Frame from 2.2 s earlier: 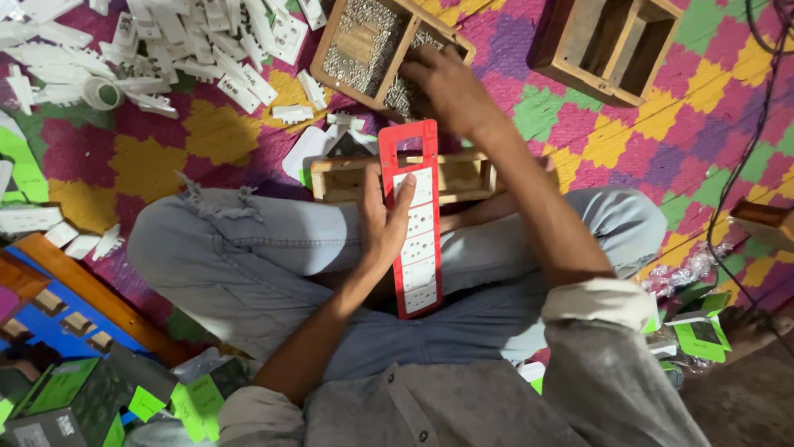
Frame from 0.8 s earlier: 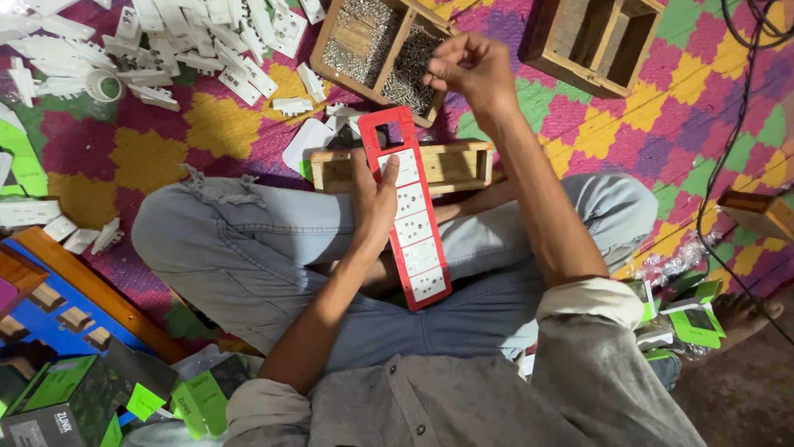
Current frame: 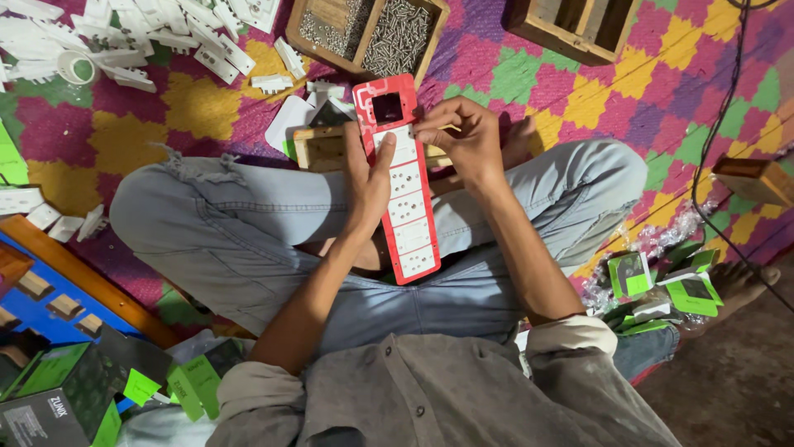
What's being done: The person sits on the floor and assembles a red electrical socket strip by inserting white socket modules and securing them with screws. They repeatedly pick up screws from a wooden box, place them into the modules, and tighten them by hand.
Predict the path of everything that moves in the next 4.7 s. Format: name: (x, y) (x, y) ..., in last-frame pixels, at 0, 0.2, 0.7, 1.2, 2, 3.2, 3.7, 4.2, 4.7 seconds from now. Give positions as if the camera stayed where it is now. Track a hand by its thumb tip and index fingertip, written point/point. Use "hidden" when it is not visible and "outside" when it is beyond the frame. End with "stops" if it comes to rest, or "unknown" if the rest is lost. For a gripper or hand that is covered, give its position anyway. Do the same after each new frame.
right hand: (420, 132)/(429, 117) (423, 133)/(433, 117) (417, 136)/(431, 120) (417, 138)/(415, 120) (413, 142)/(413, 123) (414, 142)/(412, 119) (417, 139)/(421, 132) (442, 87)/(435, 80) (413, 73)/(401, 62)

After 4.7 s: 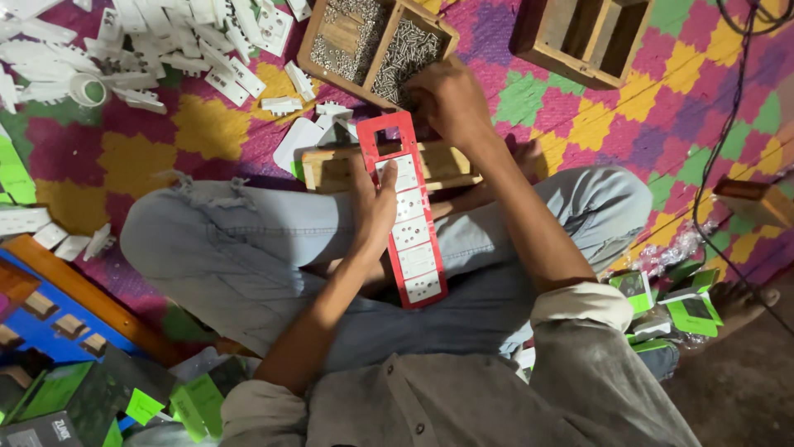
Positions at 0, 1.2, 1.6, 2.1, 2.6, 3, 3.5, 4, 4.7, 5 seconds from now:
red socket strip with white modules: (404, 210) (405, 210) (411, 208) (417, 211) (418, 212) (420, 213) (420, 213) (414, 214) (408, 217) (406, 219)
small metal screw: hidden (427, 81) (443, 146) (441, 179) (440, 176) (440, 179) (441, 177) hidden hidden hidden
left hand: (393, 163)/(378, 148) (393, 160)/(365, 145) (408, 164)/(394, 142) (414, 172)/(404, 158) (416, 174)/(406, 161) (420, 176)/(409, 164) (420, 178)/(410, 167) (414, 177)/(403, 160) (424, 170)/(403, 142) (425, 169)/(402, 145)
right hand: (422, 98)/(410, 86) (440, 74)/(447, 84) (455, 138)/(460, 144) (448, 182)/(443, 175) (446, 181)/(442, 173) (446, 181)/(443, 176) (446, 180)/(443, 178) (442, 180)/(438, 175) (428, 166)/(434, 148) (428, 164)/(427, 149)

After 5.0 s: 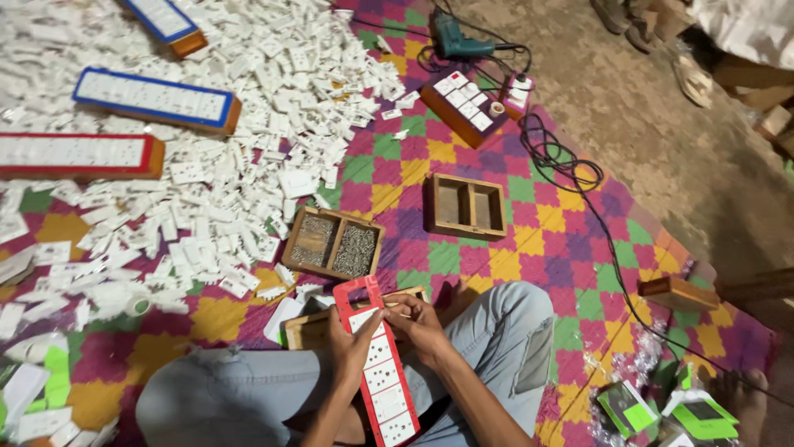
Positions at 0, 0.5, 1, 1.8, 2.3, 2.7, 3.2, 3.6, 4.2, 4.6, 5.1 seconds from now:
left hand: (380, 312)/(360, 299) (380, 310)/(359, 296) (375, 307)/(357, 291) (373, 320)/(362, 305) (372, 321)/(352, 311) (372, 327)/(356, 317) (374, 330)/(360, 324) stops
right hand: (386, 312)/(384, 303) (389, 313)/(383, 302) (381, 318)/(380, 309) (394, 328)/(382, 323) (387, 304)/(392, 300) (369, 264)/(364, 258) (356, 281)/(348, 274) (361, 272)/(356, 265) (359, 261)/(352, 257) (358, 280)/(353, 269) (353, 283)/(346, 278)

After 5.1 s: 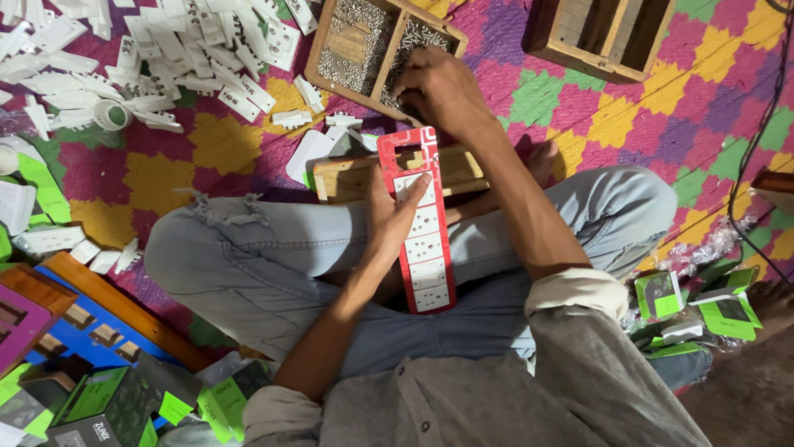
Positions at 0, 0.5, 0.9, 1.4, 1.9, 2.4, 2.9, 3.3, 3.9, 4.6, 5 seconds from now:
small metal screw: hidden hidden hidden hidden hidden hidden (463, 157) (444, 179) stops
right hand: (406, 99)/(398, 91) (406, 98)/(402, 91) (412, 94)/(410, 86) (419, 85)/(412, 78) (401, 100)/(394, 90) (398, 96)/(399, 88) (467, 158)/(462, 151) (452, 184)/(451, 179) (443, 188)/(449, 180) (448, 184)/(449, 178) (447, 181)/(448, 177)

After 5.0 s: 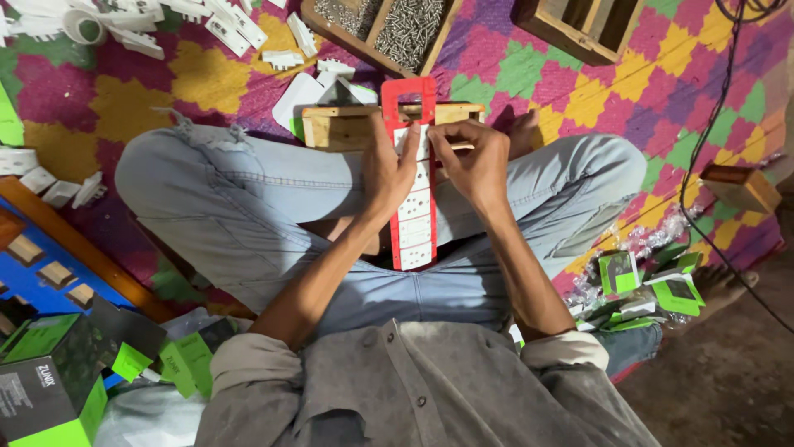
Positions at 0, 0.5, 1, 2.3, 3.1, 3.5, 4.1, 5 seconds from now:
red socket strip with white modules: (411, 175) (409, 175) (410, 176) (409, 175) (410, 174) (409, 172) (411, 169) (307, 175)
left hand: (416, 125)/(395, 111) (415, 127)/(387, 109) (415, 125)/(391, 108) (413, 129)/(387, 109) (414, 123)/(393, 107) (412, 124)/(398, 109) (408, 131)/(397, 116) (281, 109)/(311, 124)
right hand: (435, 131)/(435, 128) (428, 136)/(432, 125) (431, 133)/(431, 127) (431, 135)/(432, 127) (458, 99)/(456, 95) (425, 47)/(427, 40) (420, 42)/(423, 33) (419, 53)/(414, 42)

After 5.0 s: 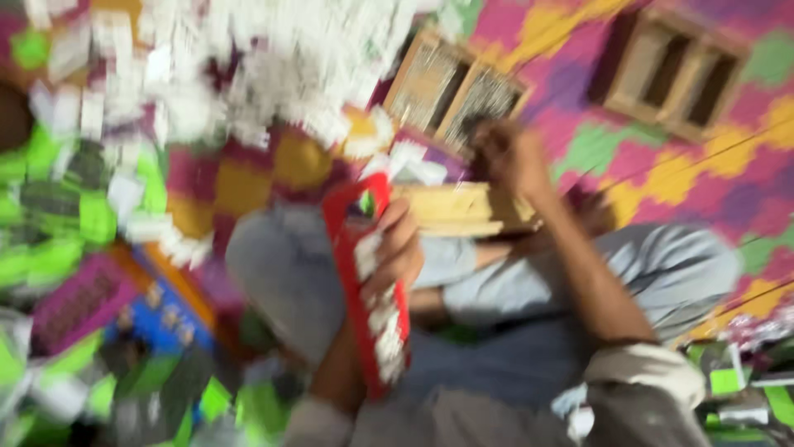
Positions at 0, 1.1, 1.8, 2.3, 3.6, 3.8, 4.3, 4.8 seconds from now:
red socket strip with white modules: (368, 286) (465, 260) (465, 260) (466, 260) (480, 273) (478, 275) (484, 271) (489, 274)
small metal screw: hidden (504, 233) (485, 230) (484, 227) hidden hidden hidden hidden
left hand: (352, 227)/(376, 238) (477, 216)/(458, 199) (473, 222)/(451, 205) (467, 223)/(454, 209) (490, 243)/(474, 226) (489, 243)/(474, 227) (494, 238)/(478, 223) (505, 241)/(485, 227)
right hand: (486, 142)/(481, 133) (515, 231)/(516, 231) (493, 229)/(498, 228) (490, 226)/(494, 226) (559, 190)/(522, 198) (550, 187)/(519, 197) (586, 187)/(522, 181) (615, 165)/(535, 183)

